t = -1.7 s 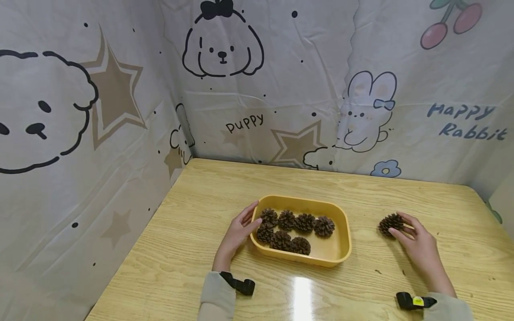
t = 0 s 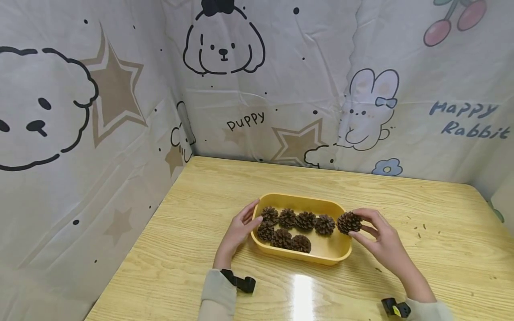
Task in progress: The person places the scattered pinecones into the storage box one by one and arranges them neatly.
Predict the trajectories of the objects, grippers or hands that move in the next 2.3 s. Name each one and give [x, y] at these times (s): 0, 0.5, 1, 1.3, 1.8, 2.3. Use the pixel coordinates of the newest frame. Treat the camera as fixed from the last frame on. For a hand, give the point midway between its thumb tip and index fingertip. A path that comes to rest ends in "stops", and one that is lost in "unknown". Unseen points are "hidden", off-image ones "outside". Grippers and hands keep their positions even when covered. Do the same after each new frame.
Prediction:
brown pinecone: [349, 223] [332, 232] [325, 239] [322, 242] [321, 244] [325, 245]
right hand: [349, 221] [330, 232] [322, 239] stops

